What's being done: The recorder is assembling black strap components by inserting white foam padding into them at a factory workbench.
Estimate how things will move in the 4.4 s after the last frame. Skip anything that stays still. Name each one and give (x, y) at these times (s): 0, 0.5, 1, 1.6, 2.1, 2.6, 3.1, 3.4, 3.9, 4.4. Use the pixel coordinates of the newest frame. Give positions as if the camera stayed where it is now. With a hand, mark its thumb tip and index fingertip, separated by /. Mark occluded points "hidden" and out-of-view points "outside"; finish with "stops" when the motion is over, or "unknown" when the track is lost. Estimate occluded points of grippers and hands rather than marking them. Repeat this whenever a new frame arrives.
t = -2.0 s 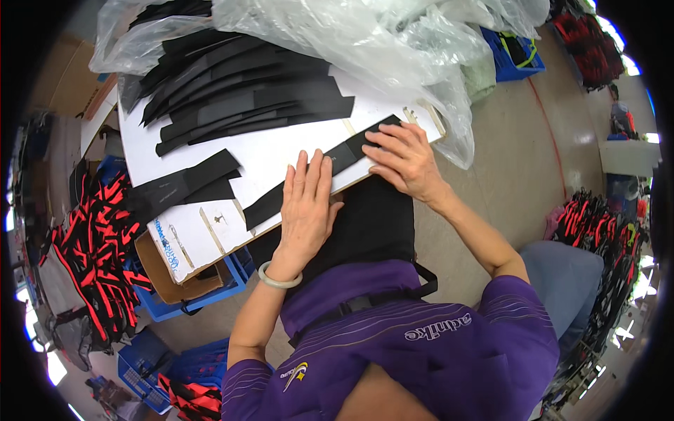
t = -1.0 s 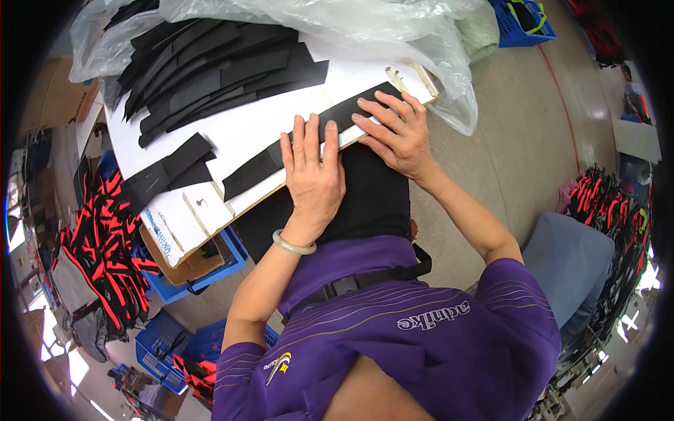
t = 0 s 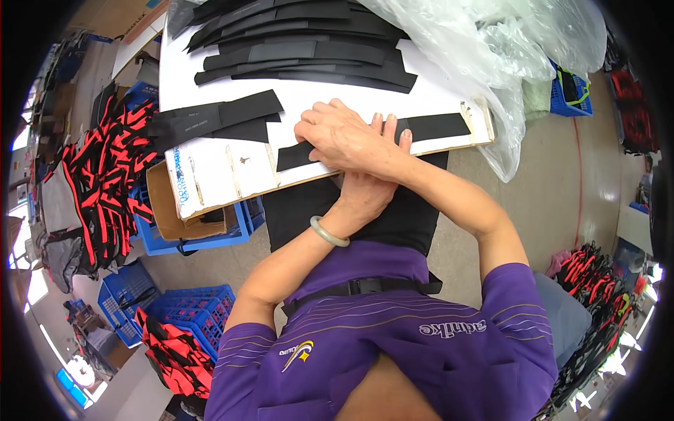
black fabric strap: (373, 135) (381, 136) (364, 134) (274, 142) (221, 116) (197, 124) stops
black fabric strap: hidden hidden hidden hidden (295, 45) (259, 93) (309, 73) (318, 67) (330, 50) (331, 42)
left hand: (400, 161)/(407, 131) (404, 166)/(410, 133) (398, 166)/(405, 134) (280, 149)/(298, 126) (233, 124)/(228, 103) (283, 77)/(296, 62) (306, 58)/(328, 57) (297, 41)/(325, 47) (291, 19)/(322, 22) (319, 14)/(350, 48)
right hand: (311, 153)/(310, 140) (296, 156)/(308, 145) (285, 159)/(295, 142) (419, 84)/(418, 83) (301, 60)/(300, 52) (332, 102)/(349, 91) (373, 109)/(378, 110) (377, 105)/(380, 84) (379, 96)/(393, 73) (372, 98)/(389, 80)

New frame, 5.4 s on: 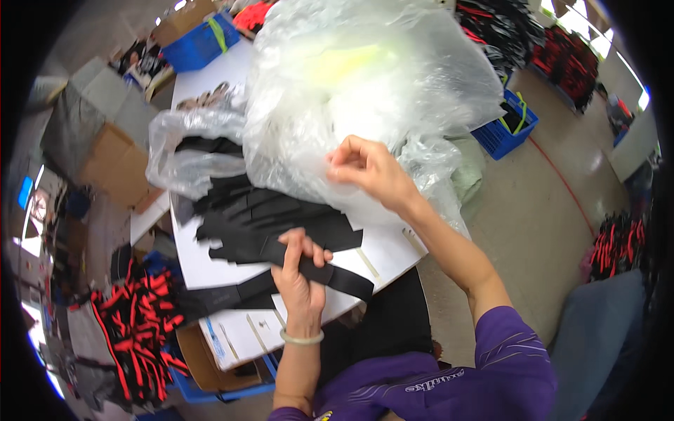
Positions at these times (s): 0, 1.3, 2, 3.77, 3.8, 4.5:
black fabric strap: (295, 259) (264, 292) (255, 293) (293, 267) (298, 267) (299, 297)
left hand: (292, 237)/(296, 234) (214, 265)/(236, 266) (209, 272)/(228, 274) (319, 290)/(318, 277) (328, 301)/(327, 290) (326, 295)/(322, 269)
right hand: (331, 174)/(337, 166) (303, 290)/(309, 281) (308, 307)/(308, 288) (351, 270)/(350, 261) (356, 268)/(356, 259) (359, 305)/(356, 295)

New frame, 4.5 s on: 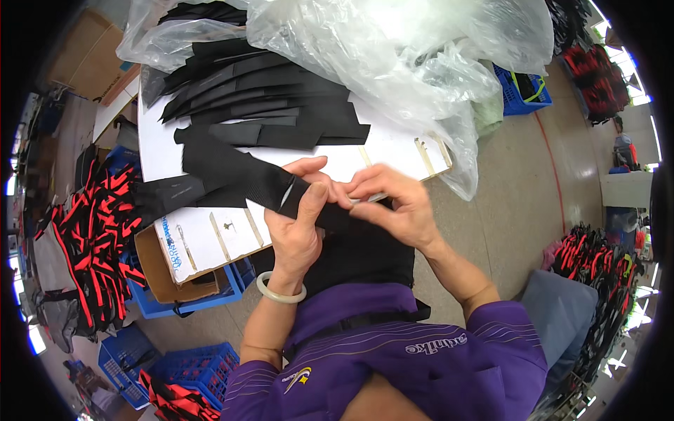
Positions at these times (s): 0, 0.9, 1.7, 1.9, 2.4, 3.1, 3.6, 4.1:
black fabric strap: (282, 192) (264, 177) (339, 182) stops
left hand: (324, 191)/(320, 156) (275, 165)/(309, 149) (347, 216)/(356, 177) (347, 213)/(359, 178) (358, 212)/(366, 179) stops
right hand: (357, 212)/(356, 198) (339, 216)/(338, 191) (391, 189)/(390, 172) stops

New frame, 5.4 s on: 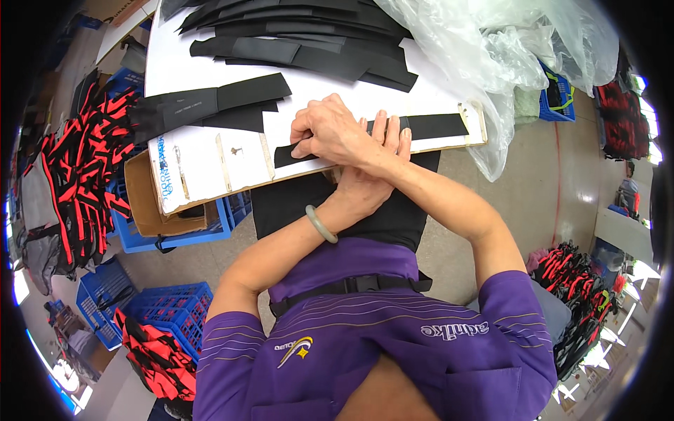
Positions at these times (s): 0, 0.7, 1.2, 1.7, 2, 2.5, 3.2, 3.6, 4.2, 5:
black fabric strap: (371, 135) (374, 132) (373, 127) (355, 162) (198, 112) (200, 109) stops
black fabric strap: (279, 52) (279, 52) (279, 52) (279, 52) (279, 52) (279, 52) (238, 59) (301, 62) (319, 47) (346, 18)
left hand: (398, 164)/(408, 133) (397, 163)/(407, 133) (393, 156)/(402, 127) (358, 164)/(384, 147) (212, 121)/(219, 95) (241, 96)/(235, 81) (254, 60)/(255, 37) (275, 37)/(282, 28) (286, 16)/(310, 20) outside/(352, 22)
right hand: (297, 155)/(303, 145) (294, 153)/(300, 141) (291, 149)/(293, 135) (420, 91)/(416, 88) (345, 64)/(346, 59) (286, 58)/(293, 47) (317, 68)/(322, 58) (344, 96)/(349, 93) (351, 93)/(366, 80) (377, 85)/(385, 70)

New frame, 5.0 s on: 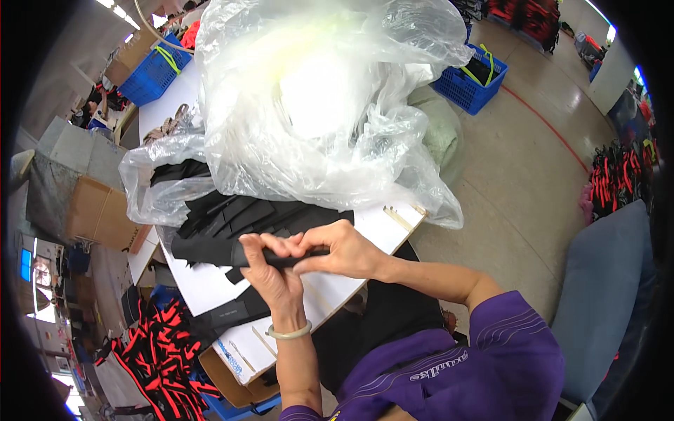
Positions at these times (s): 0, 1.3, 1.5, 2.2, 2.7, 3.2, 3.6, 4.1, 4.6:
black fabric strap: (253, 253) (247, 221) (234, 252) (262, 285) (251, 295) (254, 297) (251, 297) (224, 306) (277, 292)
white foam padding strip: hidden (280, 198) (271, 236) (294, 286) (287, 290) (281, 296) hidden hidden hidden
left hand: (235, 240)/(262, 243) (279, 203)/(272, 188) (271, 233)/(267, 221) (207, 261)/(232, 262) (201, 280)/(226, 279) (208, 276)/(232, 277) (204, 279)/(227, 278) (229, 294)/(258, 286) (263, 290)/(291, 264)
right hand: (301, 266)/(301, 253) (303, 211)/(301, 198) (296, 244)/(295, 230) (300, 293)/(311, 280) (309, 302)/(311, 277) (292, 295)/(291, 287) (292, 304)/(275, 292) (314, 294)/(305, 279) (343, 266)/(340, 255)

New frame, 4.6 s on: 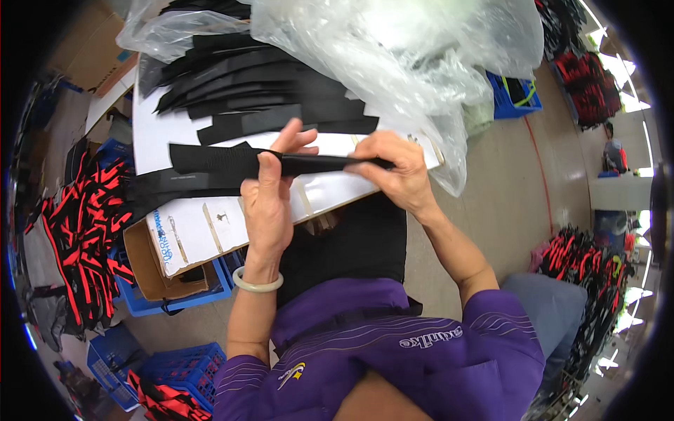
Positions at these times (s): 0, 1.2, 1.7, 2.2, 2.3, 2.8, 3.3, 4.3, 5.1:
black fabric strap: (279, 163) (335, 183) (334, 183) (333, 183) (333, 184) (333, 183) (330, 186) (339, 182) (339, 180)
left hand: (264, 153)/(305, 139) (351, 213)/(359, 174) unknown
right hand: (357, 170)/(362, 156) (381, 192)/(375, 171) unknown

